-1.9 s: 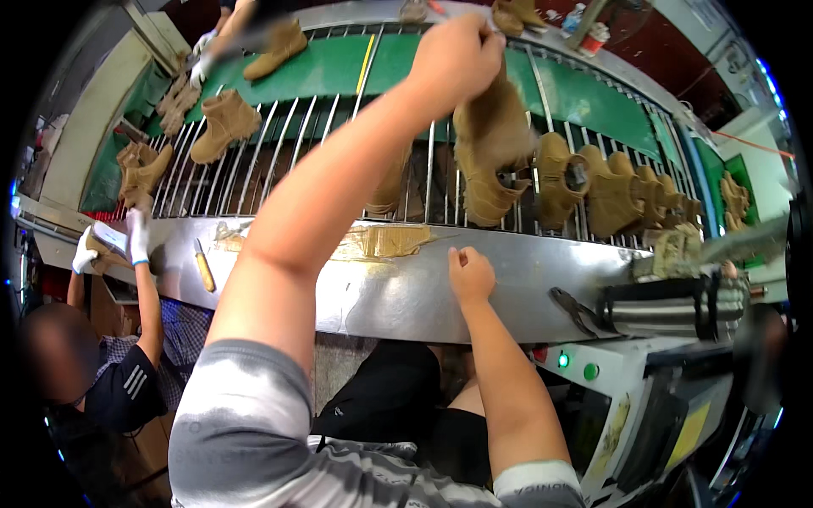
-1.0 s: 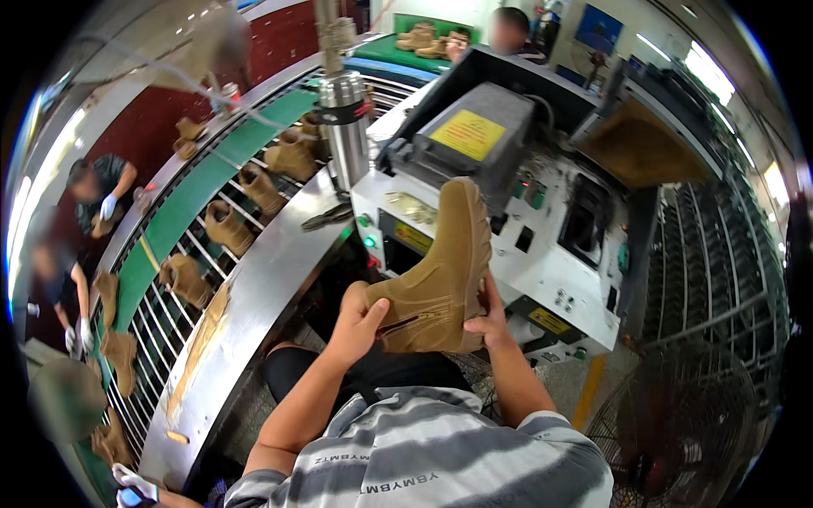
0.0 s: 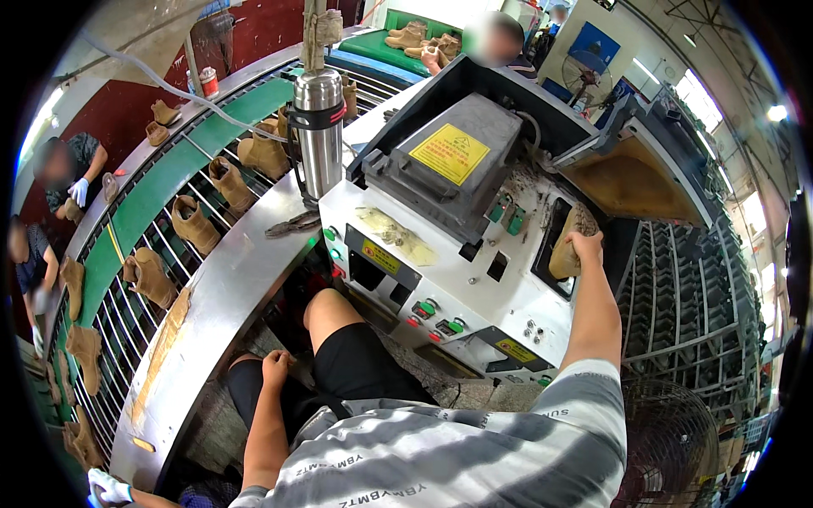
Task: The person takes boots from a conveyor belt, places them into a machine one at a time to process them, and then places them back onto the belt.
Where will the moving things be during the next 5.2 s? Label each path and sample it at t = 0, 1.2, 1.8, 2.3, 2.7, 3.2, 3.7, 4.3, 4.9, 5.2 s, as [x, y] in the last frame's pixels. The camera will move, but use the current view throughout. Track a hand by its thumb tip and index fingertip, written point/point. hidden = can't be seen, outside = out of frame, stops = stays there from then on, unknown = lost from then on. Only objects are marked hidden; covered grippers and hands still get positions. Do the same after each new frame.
tan suede boot: [573, 241] [598, 250] hidden hidden hidden hidden hidden hidden hidden hidden
tan suede boot: hidden hidden [454, 155] [454, 164] [445, 162] [224, 325] [137, 293] [146, 284] stops
tan suede boot: [85, 356] [85, 356] [85, 356] [85, 356] [85, 356] [85, 356] [85, 356] [85, 356] [92, 335] [105, 347]
left hand: [283, 352]/[287, 356] outside outside [171, 453]/[189, 458] [279, 342]/[303, 329] [219, 361]/[226, 337] [138, 298]/[133, 296] [107, 317]/[117, 324] [90, 345]/[95, 346] [99, 339]/[104, 349]
right hand: [572, 239]/[601, 232] [459, 363]/[456, 373] [423, 182]/[440, 173] [447, 145]/[483, 134] [475, 150]/[487, 141] [258, 344]/[252, 321] [249, 346]/[248, 343] [206, 326]/[208, 322] [208, 331]/[211, 328] [193, 330]/[197, 327]

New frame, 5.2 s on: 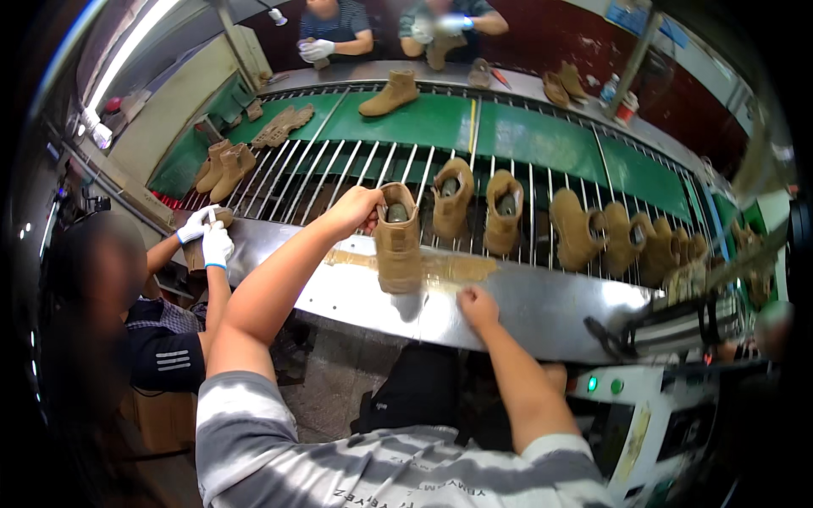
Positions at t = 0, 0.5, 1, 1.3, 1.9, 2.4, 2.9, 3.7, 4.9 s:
tan suede boot: hidden hidden hidden hidden hidden hidden hidden outside [440, 314]
tan suede boot: [398, 237] [548, 435] [683, 448] [698, 439] [688, 433] [694, 426] [698, 423] [684, 425] hidden
left hand: [381, 198]/[377, 211] [529, 391]/[531, 403] [503, 320]/[491, 325] [494, 328]/[483, 332] [496, 329]/[485, 332] [497, 327]/[485, 330] [497, 314]/[488, 319] [515, 358]/[517, 362] [396, 329]/[429, 316]
right hand: [460, 293]/[460, 290] [568, 438]/[550, 407] [699, 457]/[710, 461] [720, 428]/[730, 440] [700, 423]/[706, 436] [689, 419]/[703, 422] [690, 418]/[704, 425] outside [512, 462]/[525, 447]

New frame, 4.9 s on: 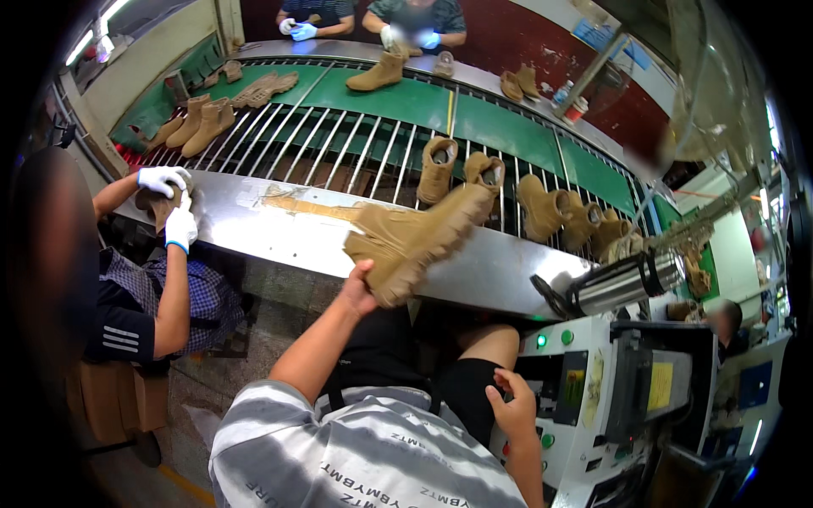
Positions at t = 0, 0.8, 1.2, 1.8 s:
tan suede boot: [413, 244] [398, 150] [423, 163] [423, 163]
left hand: [370, 260]/[397, 254] [399, 171]/[385, 159] [399, 397]/[451, 422] outside
right hand: [488, 388]/[498, 373] [477, 463]/[477, 466] [560, 445]/[562, 445] [582, 446]/[581, 448]

